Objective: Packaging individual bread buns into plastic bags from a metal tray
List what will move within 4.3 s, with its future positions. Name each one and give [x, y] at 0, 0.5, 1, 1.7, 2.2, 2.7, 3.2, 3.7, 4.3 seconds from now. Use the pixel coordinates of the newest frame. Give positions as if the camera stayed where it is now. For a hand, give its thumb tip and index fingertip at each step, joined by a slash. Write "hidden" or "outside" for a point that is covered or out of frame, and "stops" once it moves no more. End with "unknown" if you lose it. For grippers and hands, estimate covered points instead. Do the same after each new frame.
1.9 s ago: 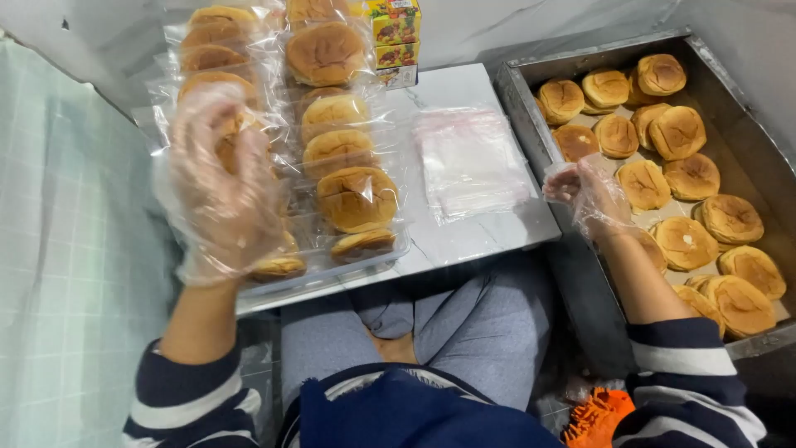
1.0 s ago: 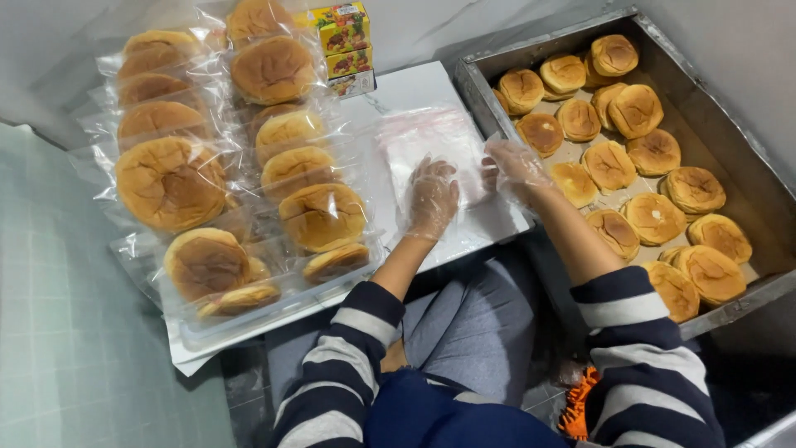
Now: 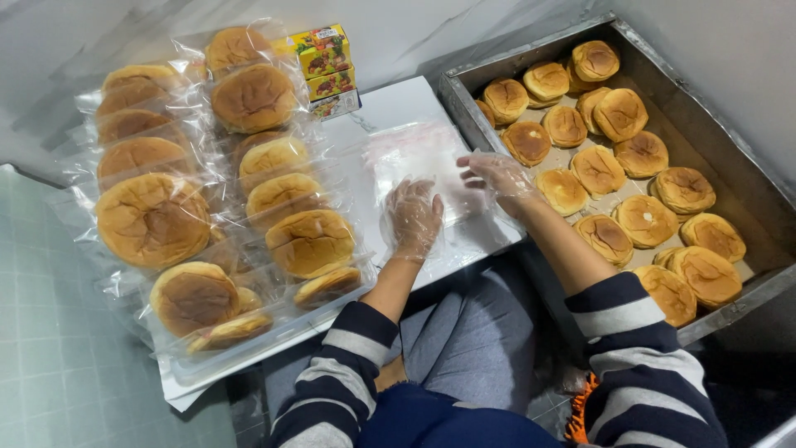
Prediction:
clear plastic bag: [425, 168] [494, 113] [471, 208] [497, 160] [501, 172] [483, 173] [474, 180] [466, 192] [459, 188]
left hand: [441, 198]/[434, 186] [449, 197]/[440, 173] [418, 170]/[411, 160] [415, 167]/[431, 153] [427, 170]/[441, 156] [424, 167]/[440, 156] [420, 162]/[447, 155] [416, 161]/[450, 151] [416, 160]/[439, 145]
right hand: [470, 160]/[462, 156] [529, 130]/[531, 132] [475, 171]/[470, 167] [503, 147]/[509, 129] [507, 159]/[510, 151] [501, 153]/[500, 155] [504, 158]/[482, 159] [503, 161]/[470, 164] [505, 140]/[458, 152]

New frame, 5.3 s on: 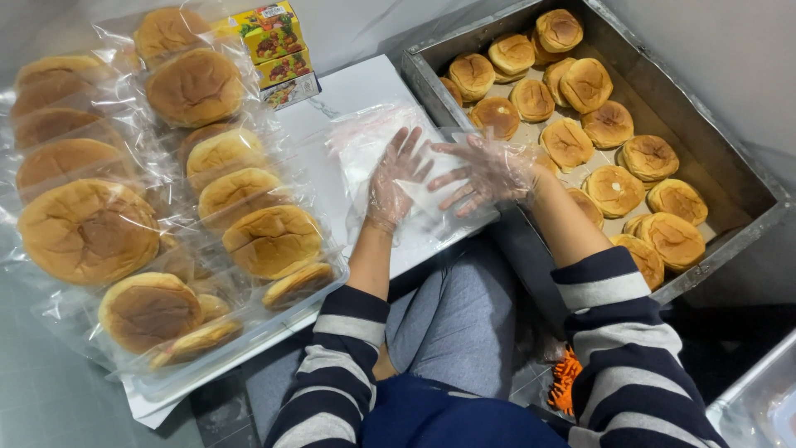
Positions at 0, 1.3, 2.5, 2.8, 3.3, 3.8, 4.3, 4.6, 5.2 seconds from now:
clear plastic bag: [435, 187] [440, 185] [434, 190] [435, 189] [491, 154] [471, 133] [476, 138] [469, 144] [450, 169]
left hand: [387, 146]/[400, 128] [387, 144]/[406, 129] [376, 146]/[386, 147] [368, 147]/[385, 143] [368, 146]/[385, 135] [397, 145]/[409, 131] [398, 145]/[410, 131] [394, 145]/[412, 131] [397, 145]/[419, 129]
right hand: [474, 129]/[430, 148] [488, 118]/[425, 153] [587, 88]/[575, 91] [498, 103]/[488, 122] [473, 149]/[481, 149] [491, 129]/[498, 124] [497, 133]/[479, 125] [510, 105]/[472, 117] [495, 143]/[446, 142]

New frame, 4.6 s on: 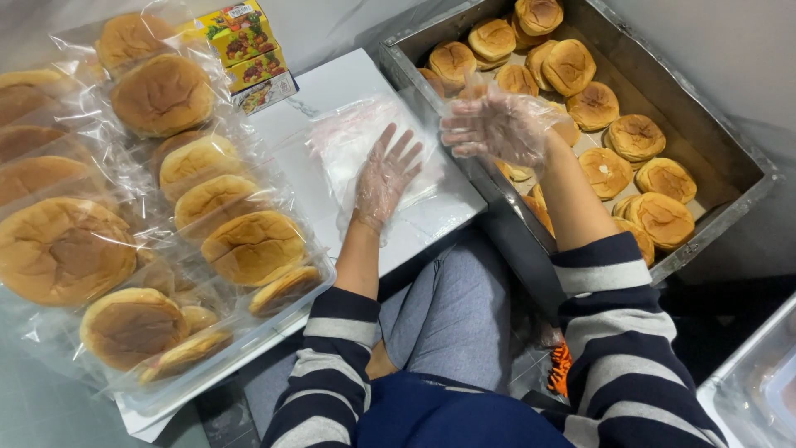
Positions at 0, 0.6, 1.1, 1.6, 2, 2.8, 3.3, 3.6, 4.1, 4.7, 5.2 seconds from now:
round golden bread bun: [537, 15] [537, 15] [537, 15] [537, 15] [537, 15] [537, 15] [537, 15] outside outside outside outside
clear plastic bag: [448, 137] [431, 163] [424, 180] [422, 181] [426, 190] [431, 187] [440, 183] [441, 178] [445, 178] [449, 182] [454, 183]
left hand: [373, 143]/[391, 126] [375, 143]/[397, 125] [367, 140]/[386, 120] [349, 148]/[371, 143] [345, 155]/[364, 149] [353, 149]/[372, 146] [357, 144]/[375, 141] [370, 139]/[380, 142] [376, 139]/[387, 142] [383, 141]/[394, 145] [388, 141]/[399, 144]
right hand: [486, 94]/[449, 109] [473, 135]/[425, 136] [448, 127]/[409, 150] [453, 130]/[423, 143] [468, 129]/[440, 138] [523, 46]/[518, 48] [547, 13]/[545, 10] outside outside outside/[542, 8] [557, 6]/outside

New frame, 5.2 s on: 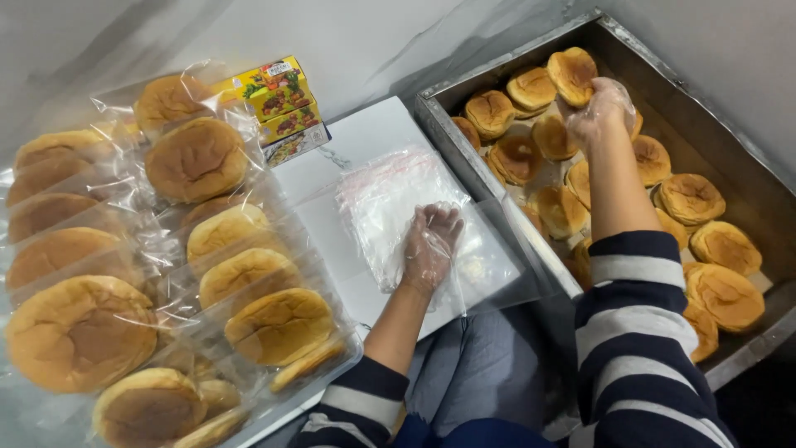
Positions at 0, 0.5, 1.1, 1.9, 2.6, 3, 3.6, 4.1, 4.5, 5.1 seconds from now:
round golden bread bun: [573, 76] [560, 159] [558, 203] [517, 209] [484, 233] [440, 211] [464, 212] [462, 238] [447, 250] [453, 238]
clear plastic bag: [485, 255] [481, 258] [468, 249] [479, 252] [482, 243] [445, 221] [467, 218] [464, 237] [453, 242] [458, 236]
left hand: [418, 208]/[430, 212] [410, 213]/[430, 213] [393, 210]/[416, 202] [426, 215]/[428, 210] [439, 214]/[464, 210] [415, 214]/[418, 201] [398, 214]/[410, 202] [434, 218]/[431, 214] [410, 217]/[415, 217] [448, 220]/[445, 221]
right hand: [598, 81]/[601, 75] [574, 154]/[581, 140] [575, 200]/[581, 187] [542, 198]/[546, 190] [524, 222]/[522, 214] [568, 180]/[516, 190] [519, 198]/[532, 195] [513, 204]/[514, 201] [514, 204]/[520, 207] [504, 218]/[508, 213]

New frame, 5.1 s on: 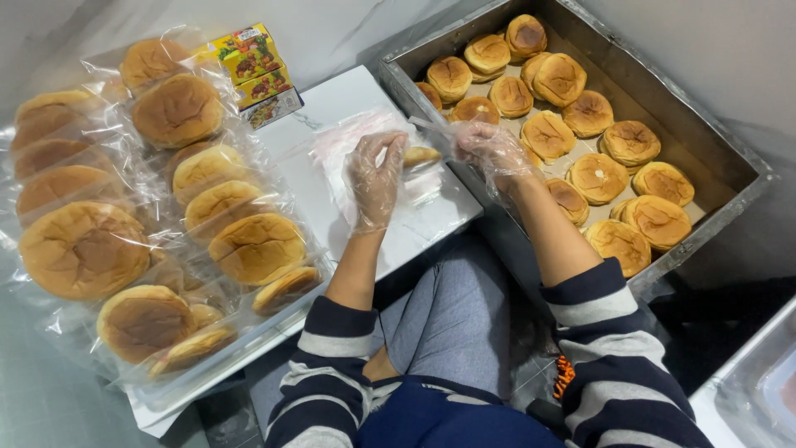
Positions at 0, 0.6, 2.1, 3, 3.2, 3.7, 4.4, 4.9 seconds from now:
round golden bread bun: [414, 158] [431, 165] [405, 173] [404, 171] [405, 172] [411, 174] [435, 175] [429, 174]
clear plastic bag: [419, 158] [422, 166] [405, 169] [405, 173] [406, 173] [411, 175] [438, 175] [436, 171]
left hand: [407, 137]/[404, 138] [369, 153]/[373, 151] [362, 151]/[354, 153] [365, 163]/[364, 158] [365, 160]/[364, 158] [364, 160]/[365, 166] [399, 173]/[407, 167] [405, 175]/[401, 167]
right hand: [460, 143]/[463, 138] [446, 142]/[456, 131] [456, 141]/[462, 135] [447, 144]/[445, 137] [446, 144]/[446, 140] [449, 134]/[443, 140] [468, 133]/[463, 144] [465, 110]/[459, 120]

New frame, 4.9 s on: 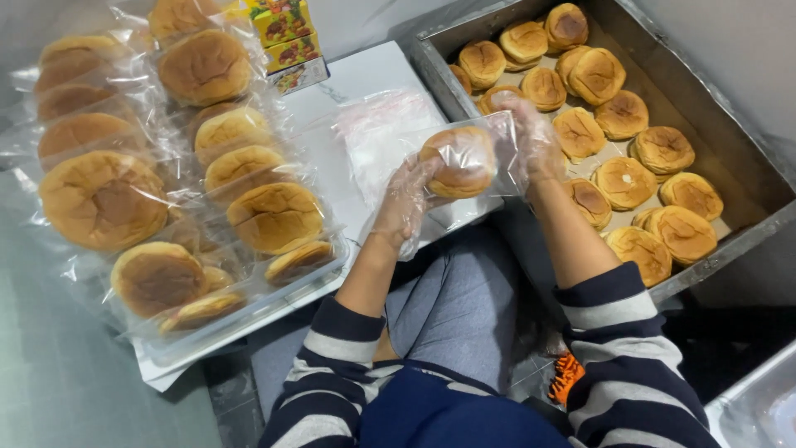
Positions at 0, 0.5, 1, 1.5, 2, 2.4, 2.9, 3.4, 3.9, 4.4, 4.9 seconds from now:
round golden bread bun: [458, 162] [276, 192] [216, 118] [228, 125] stops
clear plastic bag: [465, 159] [283, 188] [220, 121] [235, 126] [231, 127] stops
clear plastic bag: [386, 143] [386, 143] [386, 143] [386, 143] [386, 143] [386, 143] [386, 143] [386, 143] [386, 143] [386, 143] [427, 121]
left hand: [439, 159]/[434, 150] [227, 259]/[227, 231] [158, 122]/[175, 129] [208, 120]/[172, 81] [271, 132]/[219, 77] [426, 189]/[421, 157] [434, 182]/[418, 155] [435, 181]/[418, 158] [437, 175]/[417, 157] [437, 174]/[413, 154] [436, 161]/[421, 124]
right hand: [509, 98]/[499, 108] [553, 93]/[528, 105] [549, 98]/[524, 111] [536, 101]/[524, 112] [531, 100]/[522, 109] [532, 97]/[506, 100] [483, 118]/[465, 125] [480, 113]/[457, 125] [458, 130]/[440, 137] [456, 133]/[442, 129] [500, 108]/[461, 109]

